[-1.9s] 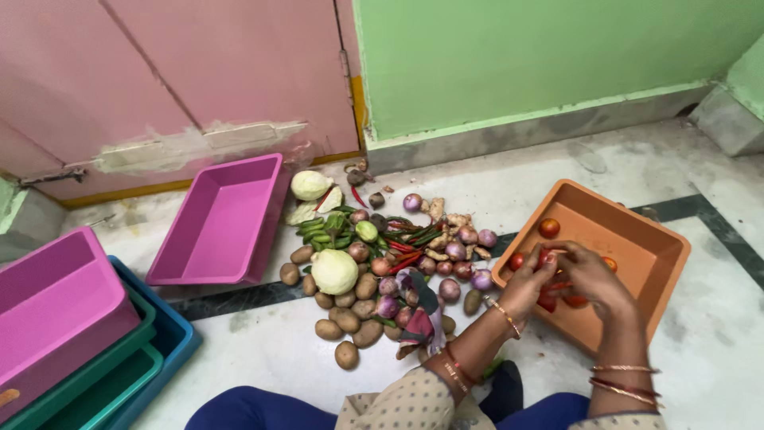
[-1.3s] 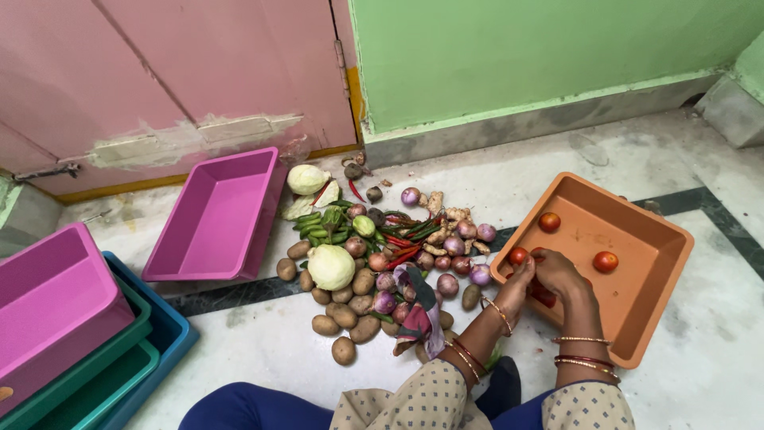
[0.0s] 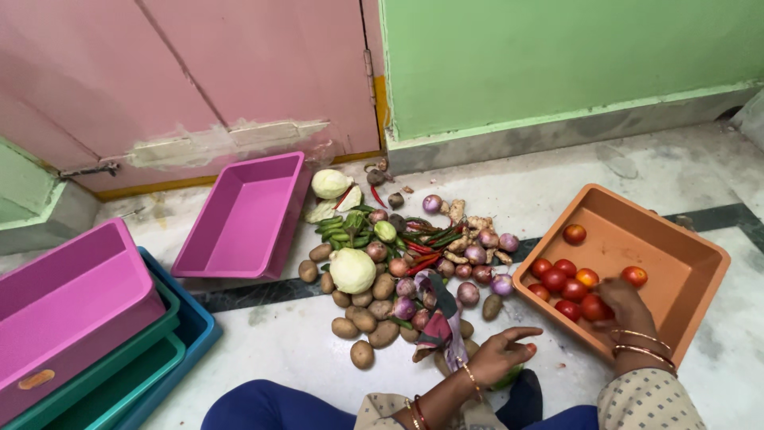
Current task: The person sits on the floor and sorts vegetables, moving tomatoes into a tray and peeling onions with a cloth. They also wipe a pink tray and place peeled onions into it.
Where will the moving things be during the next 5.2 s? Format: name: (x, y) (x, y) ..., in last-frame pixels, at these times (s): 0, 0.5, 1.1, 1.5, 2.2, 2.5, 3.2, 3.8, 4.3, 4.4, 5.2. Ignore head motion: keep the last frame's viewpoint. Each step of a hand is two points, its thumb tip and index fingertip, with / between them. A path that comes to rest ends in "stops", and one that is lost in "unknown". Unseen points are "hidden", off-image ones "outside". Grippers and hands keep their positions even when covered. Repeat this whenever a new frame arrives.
orange plastic tray: (622, 276) (622, 276) (622, 276) (622, 276) (622, 276) (622, 276) (605, 242) (556, 201) (550, 208) (545, 203) (545, 203)
multicolored cloth: (438, 317) (438, 317) (438, 317) (438, 317) (434, 302) (432, 307) (424, 302) (422, 294) (417, 322) (417, 322) (408, 311)
large red tomato: (593, 308) (593, 308) (593, 308) (593, 308) (570, 290) (585, 237) stops
small orange-red tomato: (634, 277) (627, 273) (570, 252) (569, 250) (512, 203) stops
small red tomato: (600, 290) (497, 208) stops
left hand: (535, 351)/(541, 334) (538, 356)/(544, 336) (503, 359)/(512, 341) (471, 348)/(478, 339) (448, 332)/(451, 318) (445, 332)/(447, 307) (449, 338)/(444, 308) (445, 332)/(445, 305) (397, 285)/(387, 263) (352, 269)/(338, 254) (273, 265)/(269, 260)
right hand: (593, 283)/(595, 280) (613, 270)/(635, 254) (572, 258)/(580, 239) (565, 252)/(573, 231) (568, 310)/(572, 291) (562, 305)/(569, 327) (551, 279)/(573, 282) (541, 261)/(556, 250) (519, 265)/(541, 241) (514, 272)/(532, 246) (413, 334)/(418, 287)

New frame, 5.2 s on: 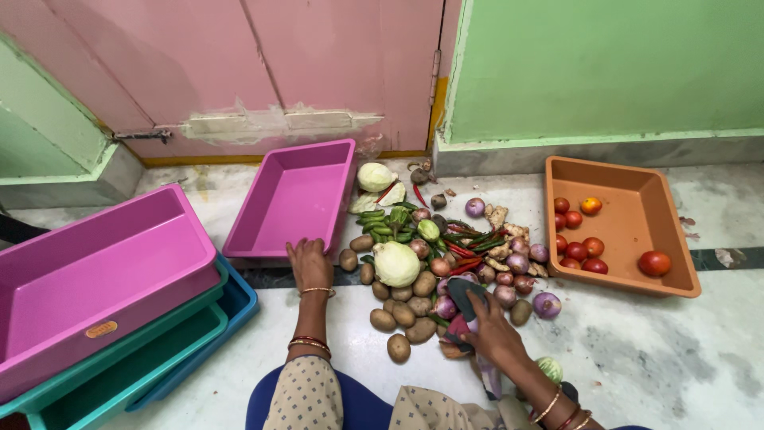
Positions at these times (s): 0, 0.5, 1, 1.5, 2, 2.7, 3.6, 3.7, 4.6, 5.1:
pink plastic tray: (294, 202) (309, 161) (486, 224) (524, 314) (551, 306) (533, 322) (504, 309) (503, 309) (585, 264) (556, 300)
multicolored cloth: (469, 313) (523, 280) (677, 275) (582, 251) (494, 298) (592, 254) (615, 324) (613, 324) outside (716, 247)
left hand: (325, 250)/(322, 245) (325, 226)/(316, 227) (390, 257)/(394, 247) (448, 268)/(464, 264) (426, 262)/(451, 261) (431, 260)/(459, 268) (404, 253)/(422, 257) (404, 252)/(422, 256) (431, 273)/(444, 271) (442, 270)/(463, 276)
right hand: (463, 337)/(471, 291) (531, 279)/(535, 265) (692, 274)/(720, 260) (606, 285)/(590, 242) (457, 328)/(457, 293) (598, 264)/(600, 258) (611, 277)/(596, 273) (610, 278)/(596, 275) (744, 265)/(742, 249) (716, 260)/(720, 232)

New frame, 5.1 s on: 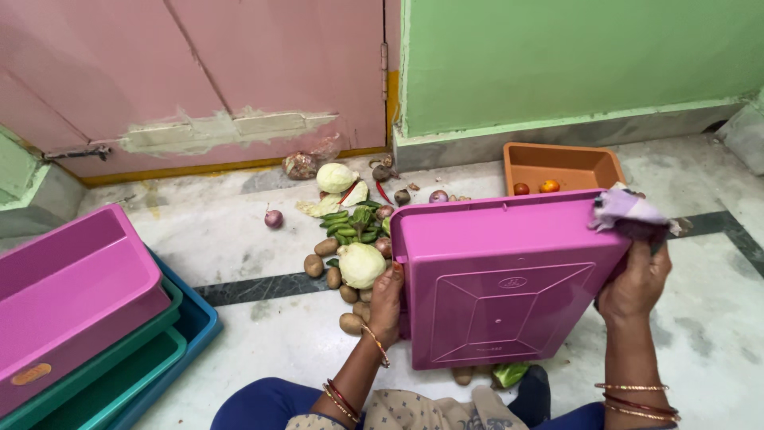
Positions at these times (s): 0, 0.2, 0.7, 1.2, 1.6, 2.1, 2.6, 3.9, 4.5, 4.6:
pink plastic tray: (504, 281) (493, 281) (439, 248) (396, 224) (384, 210) (434, 244) (475, 270) (516, 300) (473, 278) (472, 274)
multicolored cloth: (630, 215) (599, 232) (552, 216) (503, 228) (421, 291) (470, 248) (437, 279) (619, 234) (588, 247) (602, 240)
left hand: (396, 264)/(417, 267) (389, 263)/(412, 267) (360, 261)/(376, 257) (322, 261)/(343, 252) (311, 268)/(339, 251) (354, 259)/(387, 254) (388, 265)/(411, 259) (369, 256)/(404, 249) (395, 277)/(390, 237) (400, 278)/(387, 232)
right hand: (638, 227)/(640, 200) (615, 242)/(605, 226) (543, 241)/(538, 221) (505, 251)/(501, 222) (403, 322)/(396, 285) (460, 262)/(457, 230) (421, 298)/(412, 267) (628, 228)/(598, 217) (608, 228)/(591, 227) (633, 223)/(614, 221)

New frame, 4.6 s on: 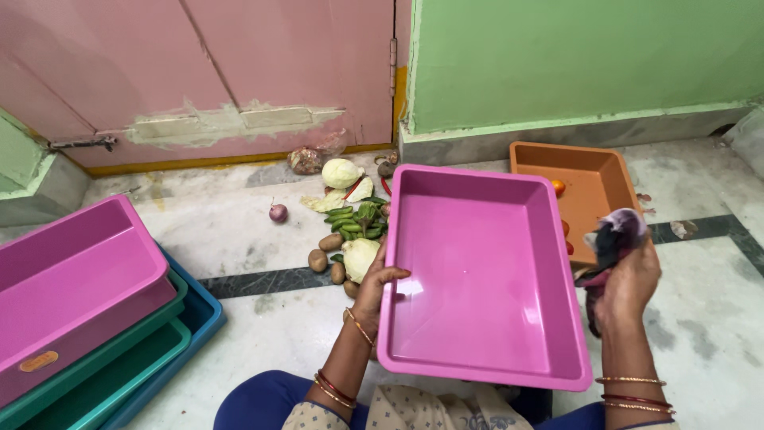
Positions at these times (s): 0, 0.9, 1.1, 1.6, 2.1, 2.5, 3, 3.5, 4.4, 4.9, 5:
pink plastic tray: (480, 276) (511, 289) (515, 292) (542, 301) (522, 298) (502, 284) (432, 249) (417, 236) (472, 261) (534, 304) (538, 302)
multicolored cloth: (612, 245) (621, 221) (615, 212) (545, 212) (610, 239) (565, 257) (511, 291) (486, 273) (454, 296) (492, 241) (472, 241)
left hand: (407, 277)/(394, 231) (446, 327)/(459, 256) (452, 338)/(470, 265) (470, 350)/(496, 282) (461, 344)/(484, 271) (445, 317)/(452, 251) (390, 274)/(363, 224) (380, 267)/(348, 230) (420, 265)/(403, 232) (473, 312)/(465, 272) (471, 313)/(472, 287)
right hand: (645, 228)/(625, 226) (625, 227)/(627, 202) (622, 224)/(617, 198) (539, 245)/(527, 222) (639, 240)/(642, 203) (567, 252)/(602, 222) (519, 285)/(524, 253) (493, 295)/(495, 252) (462, 282)/(451, 264) (501, 236)/(509, 205) (474, 246)/(477, 213)

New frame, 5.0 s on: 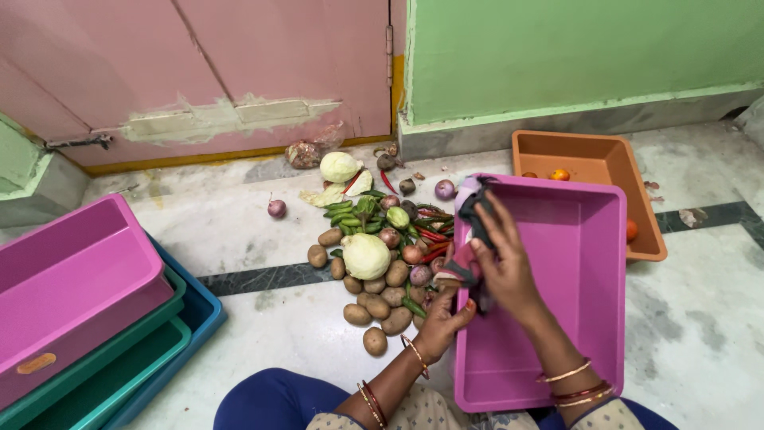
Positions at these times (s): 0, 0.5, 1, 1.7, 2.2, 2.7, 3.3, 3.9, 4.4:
pink plastic tray: (540, 294) (497, 274) (511, 280) (525, 287) (526, 289) (518, 286) (515, 285) (524, 282) (508, 274)
multicolored cloth: (473, 233) (445, 325) (497, 245) (517, 230) (545, 248) (538, 311) (489, 313) (476, 270) (443, 295)
left hand: (472, 305)/(473, 279) (399, 263)/(417, 241) (454, 283)/(440, 241) (471, 315)/(467, 256) (472, 321)/(473, 262) (465, 315)/(462, 257) (455, 305)/(456, 255) (444, 303)/(458, 255) (436, 293)/(439, 248)
right hand: (474, 238)/(478, 205) (441, 324)/(433, 307) (500, 234)/(504, 211) (513, 235)/(520, 211) (549, 242)/(562, 221) (544, 286)/(553, 287) (488, 286)/(493, 259) (470, 271)/(467, 239) (446, 321)/(436, 293)

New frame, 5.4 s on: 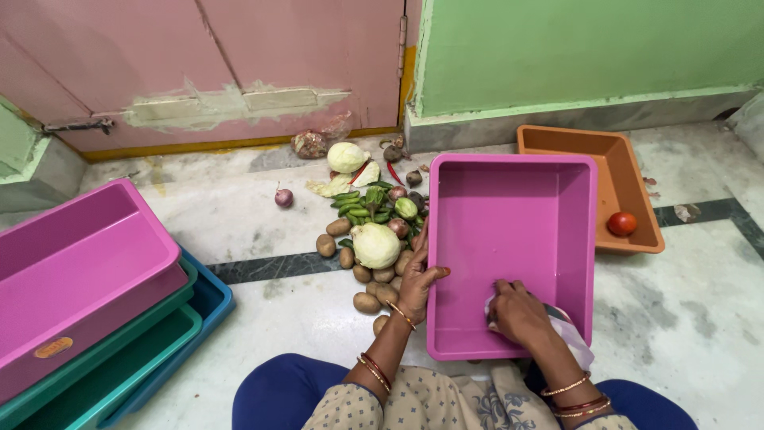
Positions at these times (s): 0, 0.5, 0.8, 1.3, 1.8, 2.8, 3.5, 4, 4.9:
pink plastic tray: (511, 256) (510, 254) (516, 255) (514, 255) (502, 250) (483, 240) (496, 245) (484, 239) (480, 237)
multicolored cloth: (555, 325) (479, 261) (492, 249) (526, 273) (509, 307) (445, 315) (457, 317) (478, 284) (438, 320)
left hand: (448, 273)/(444, 231) (448, 275)/(447, 232) (452, 279)/(455, 234) (453, 279)/(457, 239) (445, 273)/(449, 243) (435, 267)/(429, 234) (440, 270)/(443, 244) (432, 267)/(425, 228) (432, 267)/(428, 233)
right hand: (495, 326)/(495, 315) (474, 294)/(470, 262) (482, 269)/(485, 241) (491, 275)/(534, 248) (483, 316)/(530, 292) (444, 328)/(447, 315) (448, 312)/(441, 295) (476, 284)/(480, 268) (433, 328)/(429, 314)

